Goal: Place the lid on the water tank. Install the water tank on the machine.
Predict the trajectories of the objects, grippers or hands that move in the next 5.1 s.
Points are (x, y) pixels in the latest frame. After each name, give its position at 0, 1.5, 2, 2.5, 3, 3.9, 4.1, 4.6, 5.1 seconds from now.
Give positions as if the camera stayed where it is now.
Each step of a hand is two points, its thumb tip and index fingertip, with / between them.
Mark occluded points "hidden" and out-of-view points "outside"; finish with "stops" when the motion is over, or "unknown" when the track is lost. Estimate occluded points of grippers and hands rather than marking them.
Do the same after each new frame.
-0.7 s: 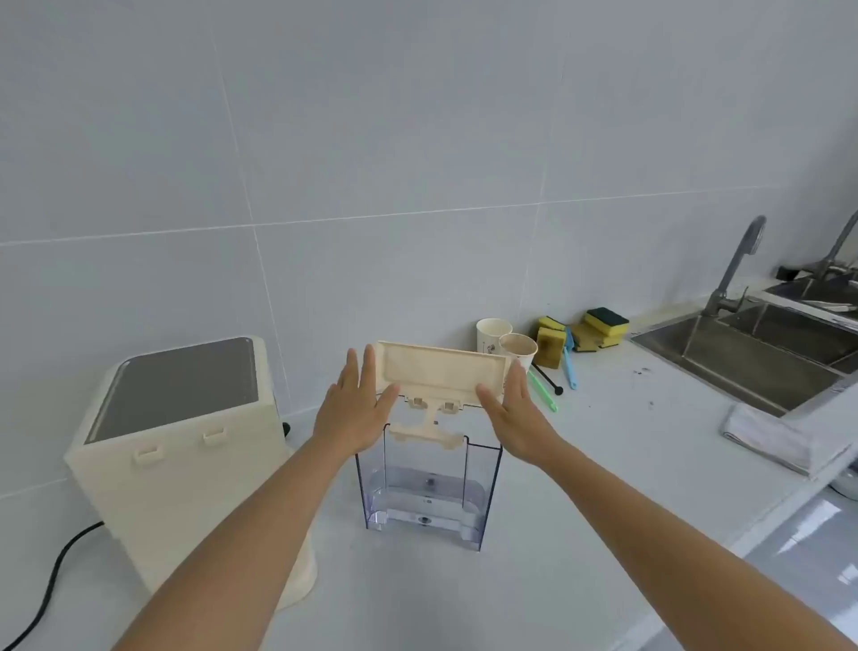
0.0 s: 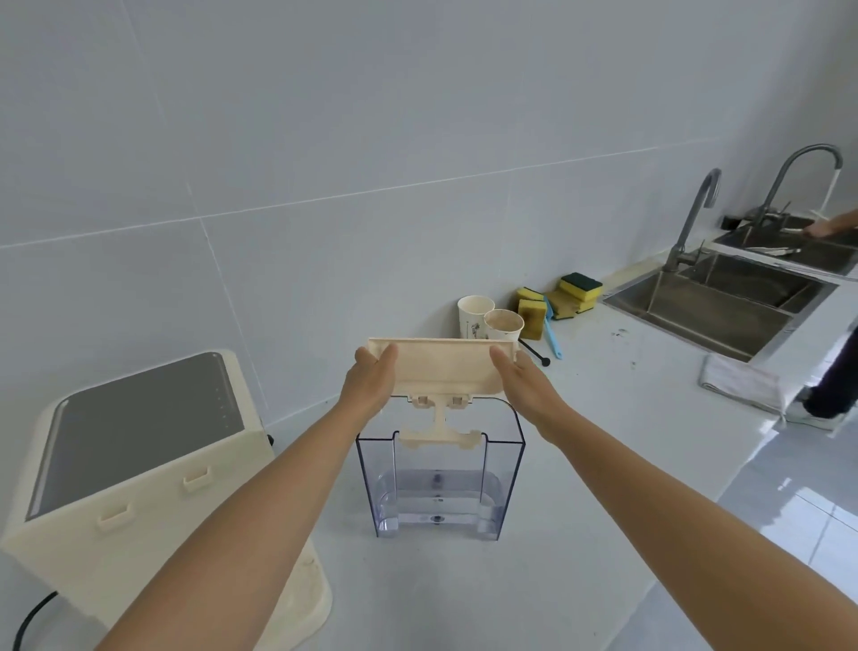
cream plastic tank lid: (440, 366) (441, 419) (436, 414) (443, 427) (444, 427) (426, 424) (410, 425) stops
clear plastic water tank: (440, 477) (444, 486) (446, 482) (452, 513) (444, 519) (435, 515) (418, 498) stops
left hand: (391, 345)/(375, 351) (396, 439)/(364, 446) (398, 411)/(349, 425) (410, 387)/(424, 390) (435, 399)/(419, 383) (438, 481)/(432, 469) (399, 459)/(400, 414) (362, 457)/(361, 416) (395, 502)/(324, 430)
right hand: (493, 345)/(498, 348) (489, 391)/(505, 379) (476, 399)/(483, 423) (459, 441)/(492, 469) (473, 383)/(482, 385) (409, 381)/(412, 372) (421, 387)/(431, 377) (446, 406)/(455, 395) (447, 483)/(456, 409)

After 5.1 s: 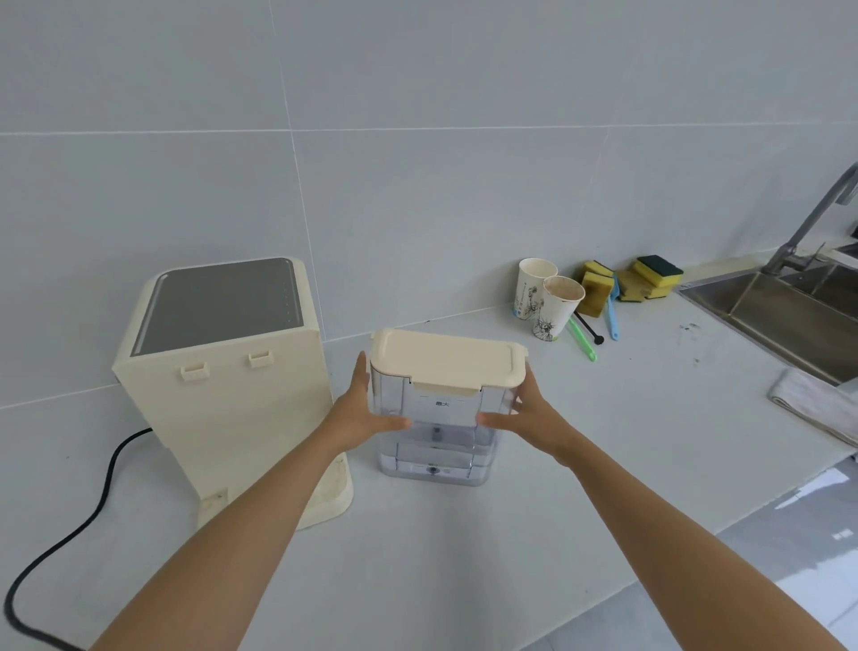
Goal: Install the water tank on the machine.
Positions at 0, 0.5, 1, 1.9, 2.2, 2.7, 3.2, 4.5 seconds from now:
cream plastic tank lid: (448, 360) (450, 362) (454, 353) (234, 344) (237, 346) (240, 356) (242, 361) (225, 369)
clear plastic water tank: (440, 430) (441, 431) (446, 429) (252, 441) (255, 442) (253, 447) (255, 450) (247, 466)
left hand: (422, 422)/(370, 349) (414, 430)/(387, 373) (420, 433)/(388, 369) (210, 467)/(173, 401) (214, 469)/(178, 408) (210, 470)/(182, 408) (214, 472)/(181, 410) (210, 463)/(141, 419)
right hand: (473, 418)/(496, 355) (468, 448)/(491, 403) (478, 446)/(498, 398) (302, 451)/(303, 401) (304, 452)/(302, 390) (294, 462)/(302, 394) (294, 465)/(303, 393) (278, 460)/(340, 352)

